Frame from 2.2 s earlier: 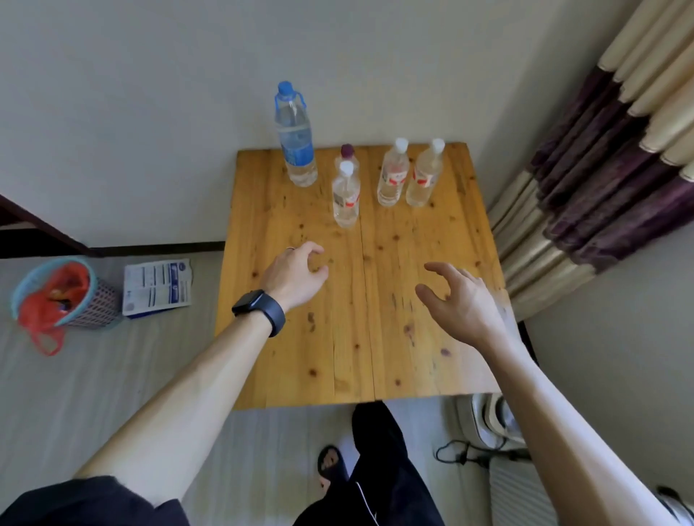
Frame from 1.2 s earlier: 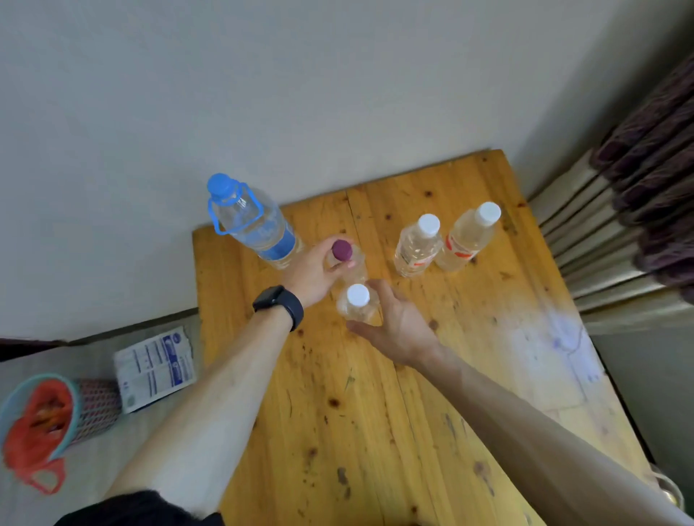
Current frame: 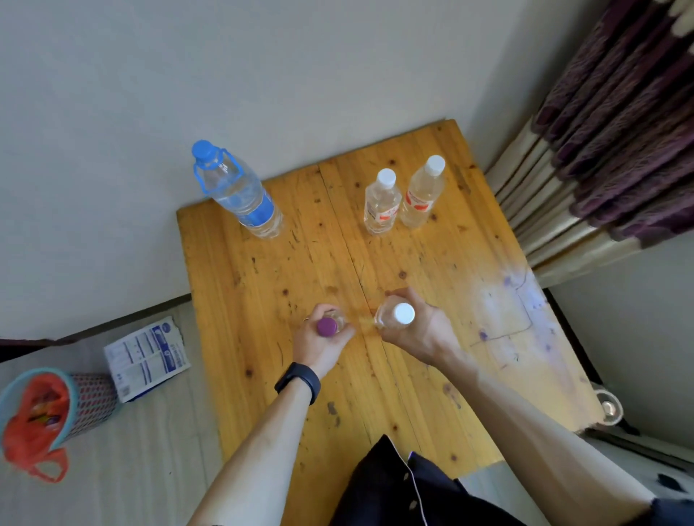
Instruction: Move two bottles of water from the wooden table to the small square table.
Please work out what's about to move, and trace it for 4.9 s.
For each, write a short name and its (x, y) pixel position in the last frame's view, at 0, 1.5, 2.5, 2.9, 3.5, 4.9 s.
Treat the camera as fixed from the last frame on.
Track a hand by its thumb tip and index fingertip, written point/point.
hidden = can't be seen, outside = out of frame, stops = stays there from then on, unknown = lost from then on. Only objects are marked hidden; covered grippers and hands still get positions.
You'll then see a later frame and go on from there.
small clear bottle with purple cap: (331, 323) outside hidden hidden hidden hidden

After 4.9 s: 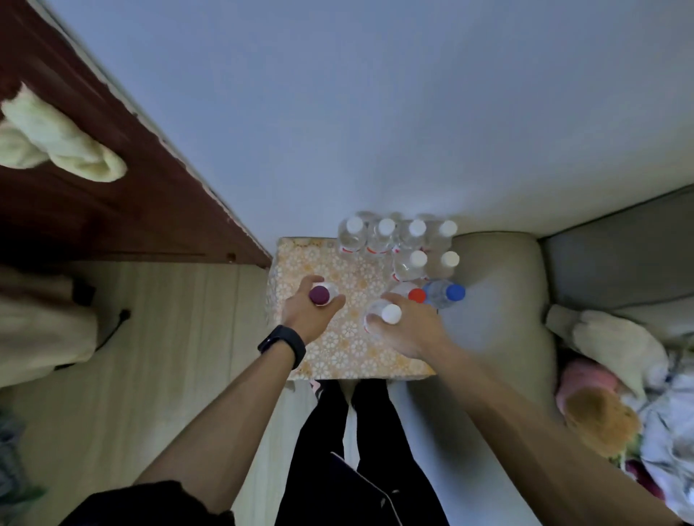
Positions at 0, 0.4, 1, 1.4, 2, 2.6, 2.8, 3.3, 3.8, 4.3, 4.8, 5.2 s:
small clear bottle with purple cap: (322, 295) (325, 303) (332, 300) (355, 266) (353, 261) (355, 262) (353, 265) hidden hidden hidden hidden hidden
white-capped water bottle with red label: (383, 314) (371, 307) (373, 302) (380, 261) (380, 258) (380, 258) (381, 260) hidden hidden hidden hidden hidden
left hand: (344, 294)/(324, 280) (344, 304)/(327, 292) (337, 311)/(328, 284) (360, 277)/(352, 252) (357, 268)/(338, 248) (362, 272)/(338, 235) (354, 286)/(344, 259) (162, 467)/(120, 437) outside unknown
right hand: (368, 314)/(379, 303) (358, 311)/(363, 296) (373, 302)/(384, 290) (378, 260)/(389, 251) (377, 258)/(387, 248) (377, 263)/(388, 251) (382, 268)/(386, 253) (292, 367)/(276, 355) unknown

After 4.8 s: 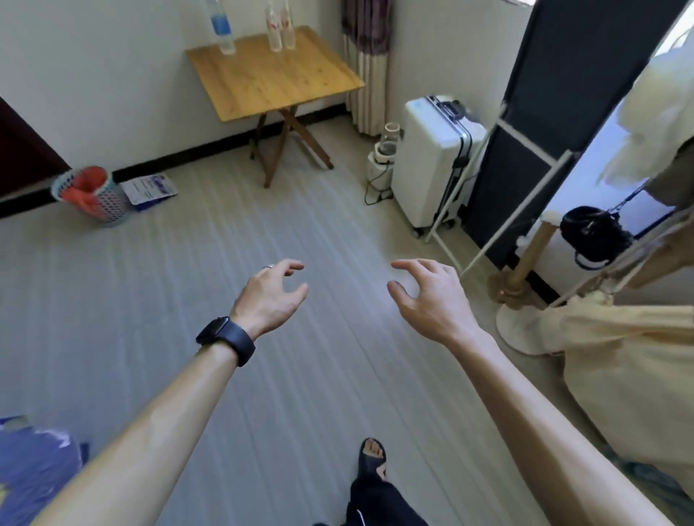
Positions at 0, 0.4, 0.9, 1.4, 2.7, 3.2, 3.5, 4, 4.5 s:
white-capped water bottle with red label: (273, 27) (273, 27) (273, 27) (273, 27) (272, 20) (274, 29) (274, 33) (275, 43) (327, 44)
white-capped water bottle with red label: (287, 25) (287, 25) (287, 25) (287, 25) (287, 25) (293, 24) (300, 32) (313, 44) (343, 48)
left hand: (306, 285)/(302, 267) (274, 169)/(271, 162) (249, 67)/(248, 64) (249, 18)/(246, 17) (278, 8)/(262, 7) (281, 19)/(274, 16) (282, 17)/(274, 18) (277, 21)/(276, 27) (332, 25)/(332, 24)
right hand: (392, 280)/(394, 262) (336, 151)/(338, 142) (303, 55)/(307, 51) (290, 4)/(293, 3) outside/(294, 2) (281, 4)/(288, 10) (291, 16)/(295, 15) (307, 23)/(311, 25) (339, 25)/(344, 24)

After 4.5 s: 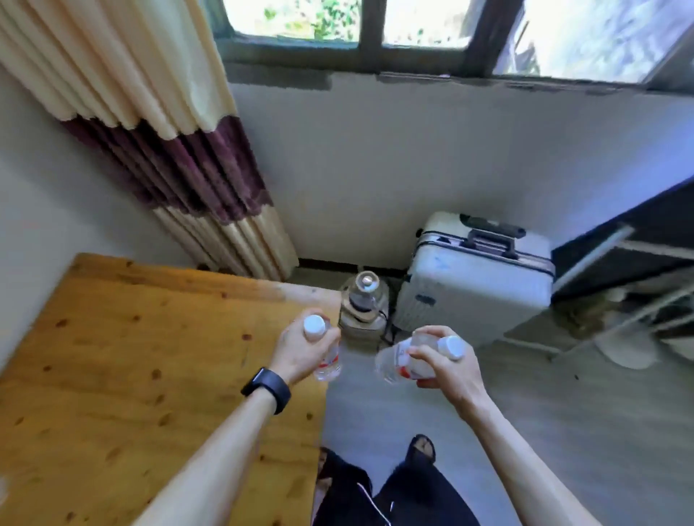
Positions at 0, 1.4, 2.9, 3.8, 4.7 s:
white-capped water bottle with red label: (323, 349) outside hidden outside outside
white-capped water bottle with red label: (415, 358) outside hidden outside outside
left hand: (337, 331)/(329, 325) outside unknown
right hand: (408, 350)/(415, 339) outside unknown

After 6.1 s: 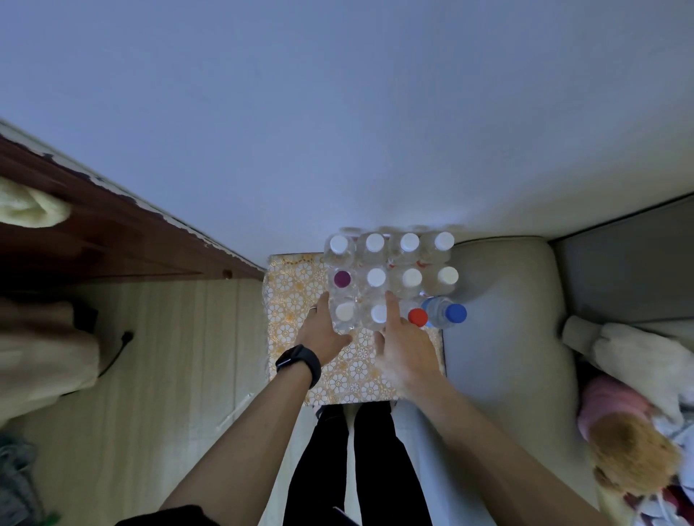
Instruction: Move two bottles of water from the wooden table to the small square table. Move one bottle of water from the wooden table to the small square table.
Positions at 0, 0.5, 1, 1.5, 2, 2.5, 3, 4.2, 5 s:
left hand: (354, 337)/(328, 291) (258, 384)/(235, 337) outside unknown
right hand: (376, 332)/(391, 285) (365, 378)/(363, 344) outside unknown

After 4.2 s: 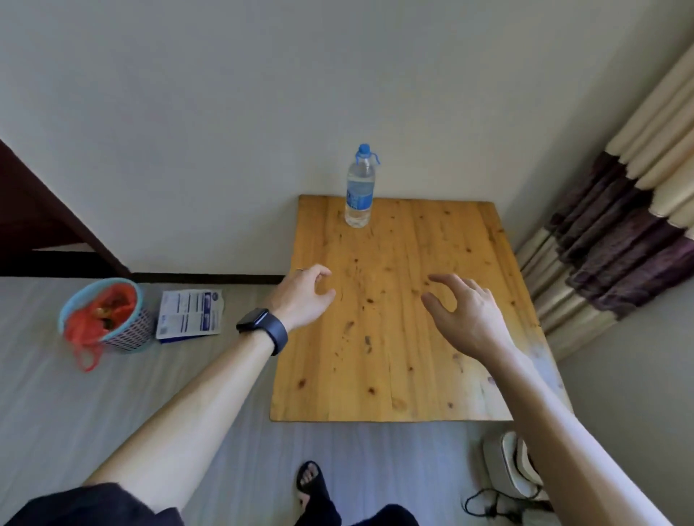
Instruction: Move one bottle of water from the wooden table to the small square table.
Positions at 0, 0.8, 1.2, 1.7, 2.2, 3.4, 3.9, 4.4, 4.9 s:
large water bottle with blue cap and label: (360, 188) (362, 184) (351, 187) (381, 215) (479, 258) hidden hidden hidden hidden
left hand: (335, 287)/(330, 273) (384, 150)/(359, 150) (375, 160)/(365, 154) (403, 168)/(395, 167) (506, 195)/(500, 195) unknown
right hand: (426, 292)/(431, 275) (385, 200)/(393, 195) (348, 194)/(363, 180) (380, 220)/(402, 204) (464, 282)/(509, 266) unknown

